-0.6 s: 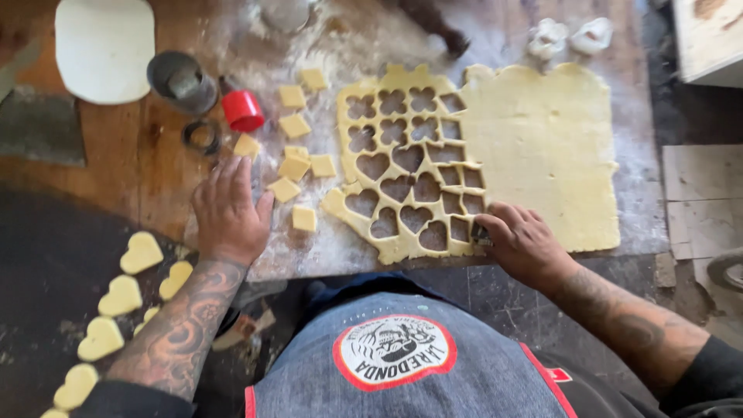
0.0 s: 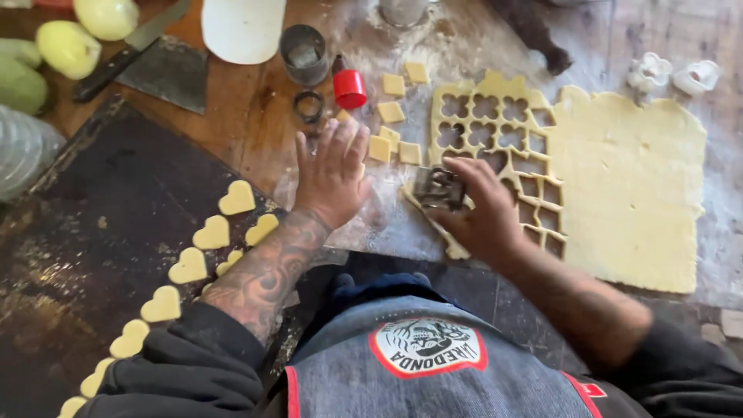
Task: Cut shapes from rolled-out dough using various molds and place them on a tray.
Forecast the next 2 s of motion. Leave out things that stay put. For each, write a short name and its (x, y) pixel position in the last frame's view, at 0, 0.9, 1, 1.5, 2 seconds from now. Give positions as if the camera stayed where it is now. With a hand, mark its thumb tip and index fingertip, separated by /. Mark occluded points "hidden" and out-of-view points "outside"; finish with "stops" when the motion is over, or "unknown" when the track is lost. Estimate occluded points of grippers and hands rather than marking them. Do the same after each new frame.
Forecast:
small metal cookie cutter: (439, 188) (614, 130) (603, 116) (566, 101) (567, 96)
left hand: (371, 181)/(362, 128) (370, 182)/(352, 145) (373, 182)/(351, 144) (357, 183)/(342, 145) (351, 180)/(337, 142)
right hand: (431, 214)/(445, 160) (605, 146)/(622, 107) (595, 134)/(604, 92) (561, 122)/(562, 92) (560, 98)/(557, 73)

